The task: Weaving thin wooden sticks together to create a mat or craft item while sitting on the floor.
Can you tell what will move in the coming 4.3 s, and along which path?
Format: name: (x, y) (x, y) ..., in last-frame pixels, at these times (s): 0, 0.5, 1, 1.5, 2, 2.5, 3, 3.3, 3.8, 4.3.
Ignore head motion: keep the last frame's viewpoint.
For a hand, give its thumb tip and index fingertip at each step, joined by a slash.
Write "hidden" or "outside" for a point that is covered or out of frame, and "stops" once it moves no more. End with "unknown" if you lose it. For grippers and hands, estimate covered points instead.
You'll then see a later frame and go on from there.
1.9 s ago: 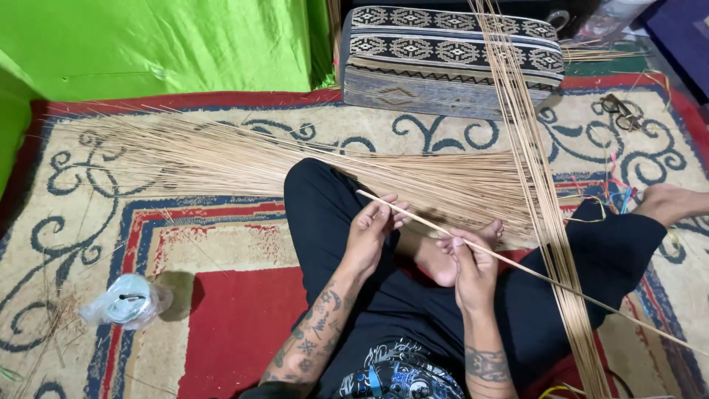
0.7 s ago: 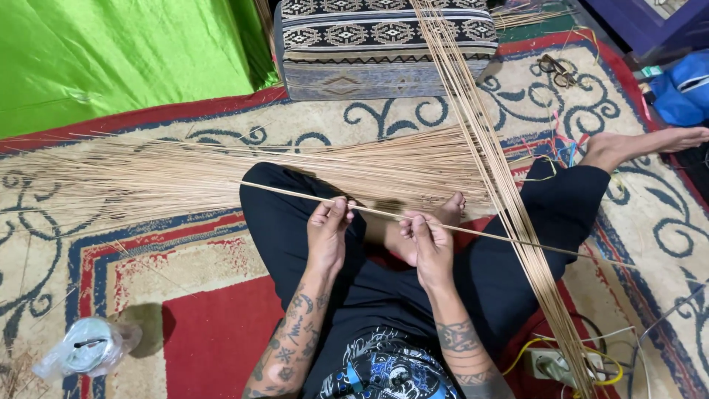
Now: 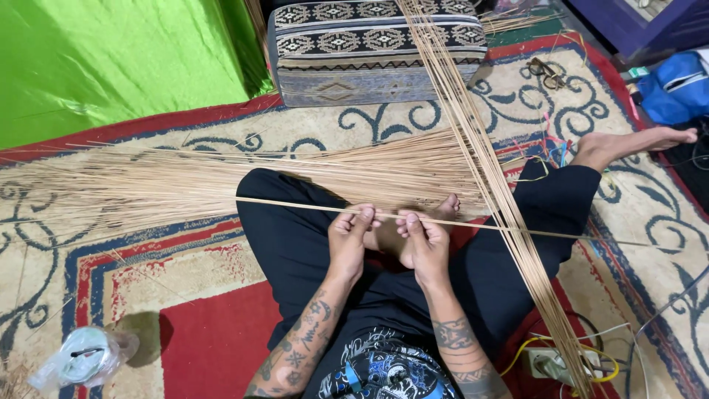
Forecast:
thin wooden stick: (432, 222) (411, 214) (343, 213) (288, 212) (251, 220) (390, 215) (405, 221) (474, 222) (487, 226) (483, 125)
left hand: (371, 208)/(372, 202) (346, 203)/(344, 198) (346, 207)/(338, 206) (330, 207)/(331, 207) (355, 216)/(358, 214) (319, 200)/(322, 198) (306, 204)/(303, 197) (352, 215)/(354, 212) (318, 207)/(308, 199) (400, 260)/(404, 258)
right hand: (412, 215)/(403, 211) (428, 214)/(422, 209) (422, 216)/(420, 215) (433, 214)/(434, 220) (453, 212)/(450, 220) (496, 222)/(489, 221) (513, 231)/(505, 234) (419, 221)/(410, 217) (493, 224)/(484, 221) (444, 220)/(438, 209)

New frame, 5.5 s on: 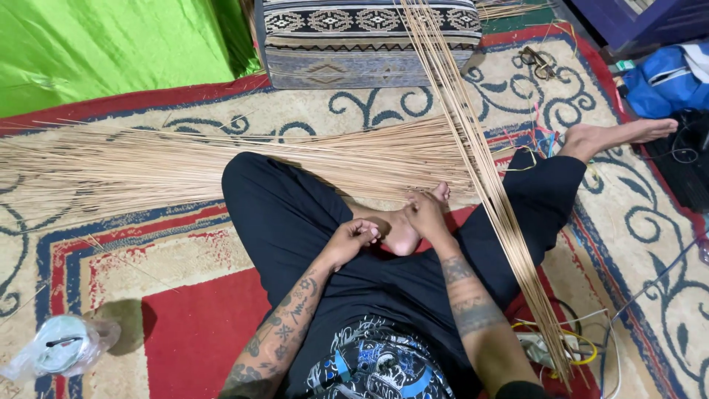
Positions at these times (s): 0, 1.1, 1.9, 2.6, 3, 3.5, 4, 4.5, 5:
thin wooden stick: hidden hidden (432, 233) (421, 244) (419, 245) (416, 249) (410, 255) (401, 256) (394, 264)
left hand: (377, 230)/(379, 227) (344, 175)/(355, 177) (375, 194)/(376, 198) (338, 179)/(347, 177) (365, 187)/(375, 185) (327, 174)/(332, 171) (337, 180)/(341, 178) (349, 188)/(350, 187) (374, 205)/(377, 206)
right hand: (408, 206)/(405, 196) (427, 190)/(431, 187) (404, 203)/(399, 209) (399, 207)/(388, 206) (393, 207)/(383, 222) (387, 212)/(377, 215) (388, 223)/(375, 214) (382, 225)/(374, 221) (372, 220)/(373, 213)

